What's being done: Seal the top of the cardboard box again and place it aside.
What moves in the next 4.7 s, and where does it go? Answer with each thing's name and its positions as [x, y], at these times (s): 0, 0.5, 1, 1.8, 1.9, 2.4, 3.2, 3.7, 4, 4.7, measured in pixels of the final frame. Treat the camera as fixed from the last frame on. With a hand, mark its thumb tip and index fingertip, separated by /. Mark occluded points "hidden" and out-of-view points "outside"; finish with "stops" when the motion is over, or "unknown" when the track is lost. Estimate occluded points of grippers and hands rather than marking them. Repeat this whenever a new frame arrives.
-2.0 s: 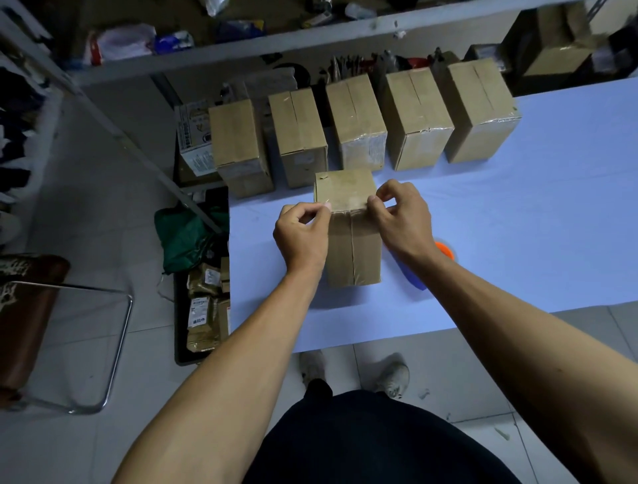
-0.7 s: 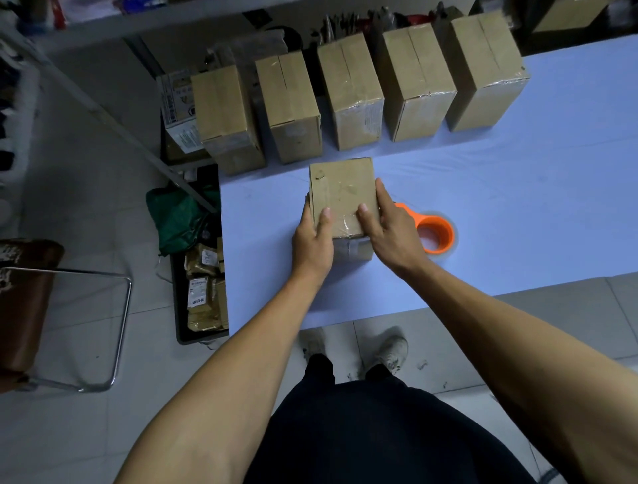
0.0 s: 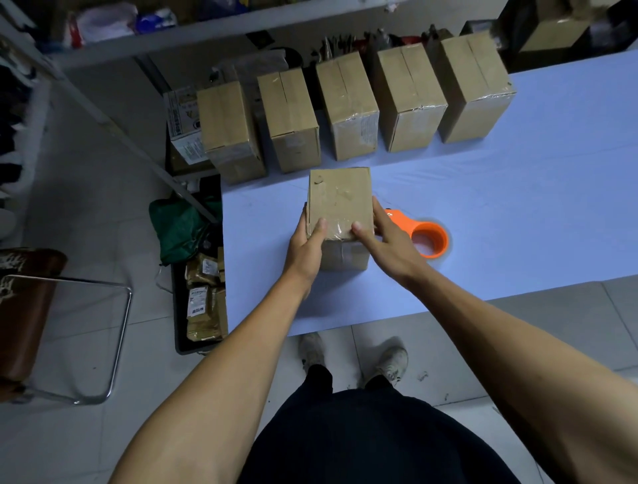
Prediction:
small brown cardboard box: [340, 218] [345, 228] [327, 254] [325, 238] [326, 242] [325, 241] [330, 257] [332, 262] [333, 262] [332, 268]
orange and blue tape dispenser: [421, 237] [421, 237] [421, 237] [421, 237] [421, 237] [421, 237] [421, 237] [410, 224] [410, 212] [375, 172]
left hand: [323, 220]/[320, 205] [326, 198]/[325, 198] [308, 234]/[309, 234] [319, 233]/[265, 217] [319, 238]/[277, 194] [319, 235]/[295, 217] [332, 218]/[301, 205] [331, 227]/[301, 214] [330, 226]/[298, 213] [344, 148]/[346, 163]
right hand: [351, 224]/[357, 195] [353, 195]/[352, 177] [338, 248]/[347, 222] [361, 233]/[361, 237] [359, 232]/[357, 236] [362, 225]/[379, 211] [342, 233]/[350, 225] [403, 252]/[412, 226] [410, 241]/[409, 215] [382, 197]/[394, 173]

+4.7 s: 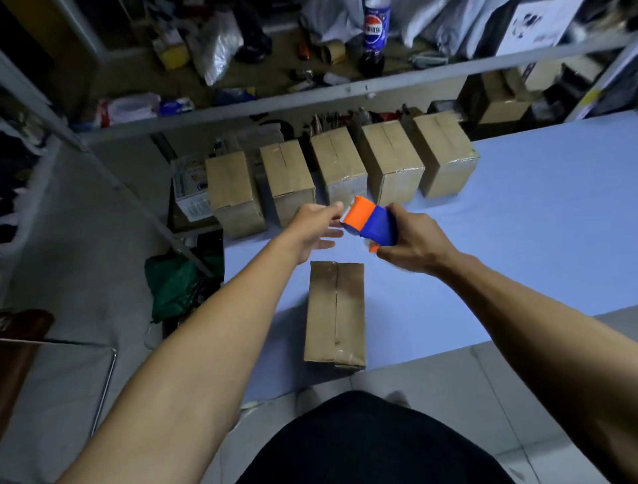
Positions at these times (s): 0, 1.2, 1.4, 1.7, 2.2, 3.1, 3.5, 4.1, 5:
small brown cardboard box: [335, 314] [335, 314] [335, 314] [335, 314] [335, 314] [334, 309] [335, 311] [345, 311] [351, 311]
orange and blue tape dispenser: [374, 225] [369, 237] [377, 247] [391, 257] [388, 261] [384, 262] [384, 262] [396, 269] [414, 273]
left hand: [342, 204]/[343, 217] [325, 224]/[328, 230] [300, 234]/[304, 238] [296, 249]/[296, 253] [297, 255]/[299, 259] [318, 264]/[318, 269] [329, 262]/[303, 255] [347, 272]/[322, 250] [349, 272]/[325, 249]
right hand: [378, 246]/[387, 225] [364, 247]/[359, 204] [375, 256]/[369, 218] [391, 264]/[381, 228] [390, 271]/[381, 234] [388, 275]/[381, 241] [386, 276]/[380, 240] [396, 284]/[389, 242] [410, 289]/[404, 250]

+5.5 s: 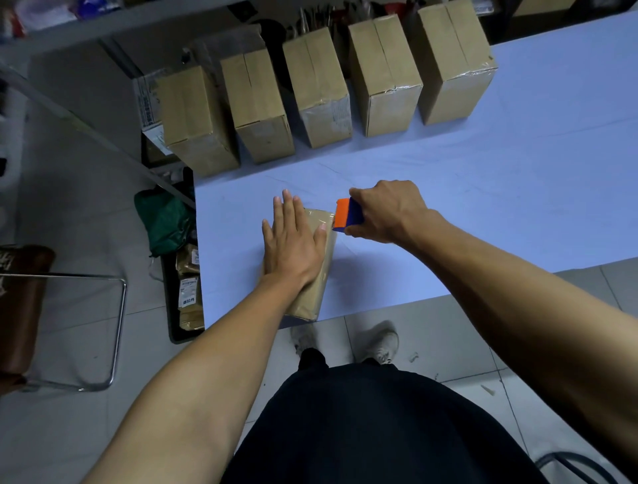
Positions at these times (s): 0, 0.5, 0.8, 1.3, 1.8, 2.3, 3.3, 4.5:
small brown cardboard box: [304, 266] [298, 266] [298, 265] [297, 268] [303, 271] [296, 251] [279, 203] [288, 204]
orange and blue tape dispenser: [354, 215] [351, 213] [352, 213] [367, 208] [356, 223] [376, 231] stops
left hand: [317, 223]/[291, 196] [317, 225]/[290, 201] [318, 225]/[290, 202] [318, 225]/[288, 199] [301, 226]/[278, 217] [277, 197]/[268, 195] [255, 200]/[257, 203] [267, 217]/[276, 205]
right hand: [348, 223]/[364, 199] [345, 220]/[358, 205] [339, 223]/[359, 207] [358, 226]/[361, 190] [348, 224]/[358, 220] [324, 196]/[323, 189] [311, 187]/[314, 195] [314, 210]/[312, 193]

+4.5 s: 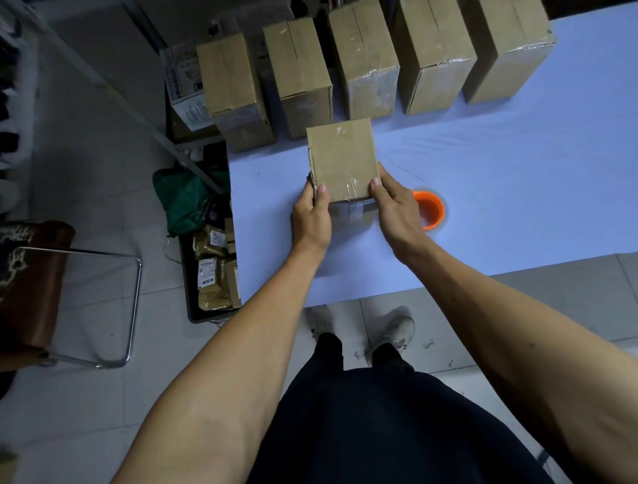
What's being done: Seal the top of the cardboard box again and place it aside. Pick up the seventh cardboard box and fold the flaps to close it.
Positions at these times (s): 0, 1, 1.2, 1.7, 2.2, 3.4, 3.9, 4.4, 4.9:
small brown cardboard box: [345, 175] [327, 240] [330, 240] [317, 223] [259, 175] [246, 170] [246, 170] hidden hidden
left hand: [324, 187]/[328, 177] [313, 212]/[311, 212] [314, 218]/[311, 213] [308, 221]/[295, 206] [248, 170]/[242, 163] [330, 134]/[323, 90] outside outside outside
right hand: [372, 182]/[367, 165] [330, 208]/[334, 208] [334, 214]/[343, 203] [324, 215]/[338, 195] [266, 164]/[285, 148] [389, 137]/[413, 101] outside outside outside

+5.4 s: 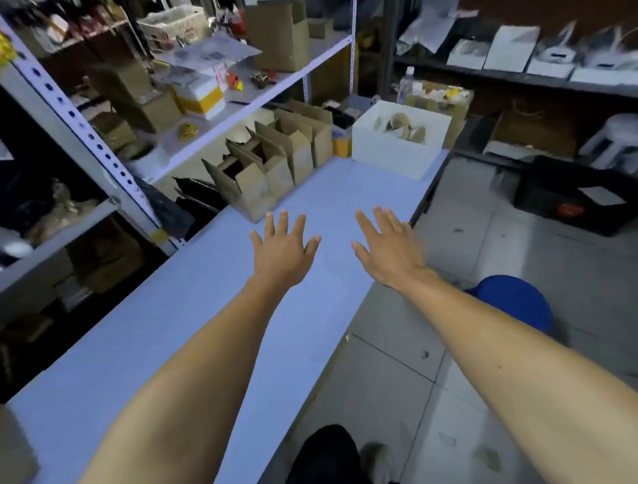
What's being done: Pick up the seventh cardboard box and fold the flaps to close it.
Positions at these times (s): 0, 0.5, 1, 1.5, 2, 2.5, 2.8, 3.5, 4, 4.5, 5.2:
small brown cardboard box: [241, 188] [241, 188] [241, 188] [241, 188] [236, 181] [244, 184] [247, 186] [247, 192] [249, 191] [249, 210] [250, 215]
open brown cardboard box: [267, 166] [267, 166] [267, 166] [267, 166] [267, 166] [263, 153] [268, 153] [267, 144] [267, 144] [275, 158] [276, 175]
left hand: [315, 235]/[299, 216] [284, 178]/[269, 173] [255, 169]/[237, 169] [258, 150]/[240, 153] [246, 175]/[246, 174] [256, 176]/[257, 179] [262, 178]/[258, 177] [255, 184]/[237, 174] [256, 171]/[239, 173] [254, 189]/[235, 187] [269, 192]/[238, 196]
right hand: [357, 239]/[361, 207] [314, 181]/[313, 160] [271, 159]/[260, 144] [261, 144]/[251, 134] [259, 157]/[249, 149] [263, 157]/[265, 160] [271, 161]/[268, 163] [270, 180]/[263, 170] [272, 180]/[261, 175] [275, 180]/[281, 181] [285, 195]/[267, 196]

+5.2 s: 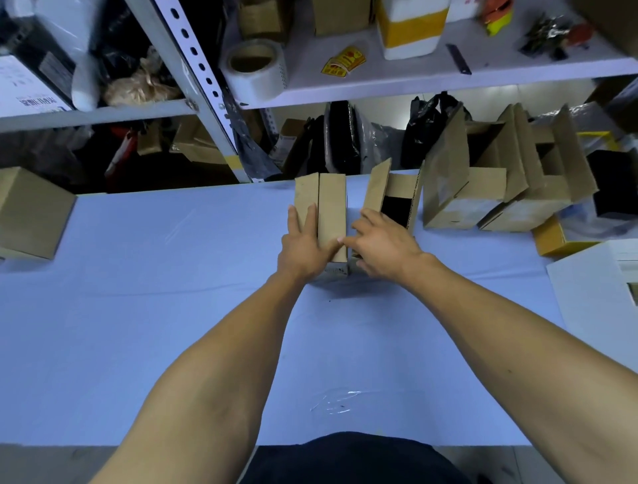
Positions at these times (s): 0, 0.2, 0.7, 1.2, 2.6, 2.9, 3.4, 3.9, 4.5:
small brown cardboard box: [322, 225] [320, 227] [328, 232] [315, 243] [195, 277] [43, 357] outside outside outside
open brown cardboard box: [391, 212] [411, 206] [399, 202] [404, 201] [404, 201] [404, 201] hidden hidden hidden
left hand: [342, 236]/[311, 204] [337, 240]/[310, 205] [335, 250]/[324, 207] [323, 272]/[310, 216] [210, 294]/[166, 254] [67, 366]/outside outside outside outside
right hand: [358, 257]/[341, 234] [397, 241]/[386, 238] [361, 247]/[356, 233] [365, 245]/[355, 215] [249, 266]/[237, 221] [100, 338]/[74, 287] outside outside outside

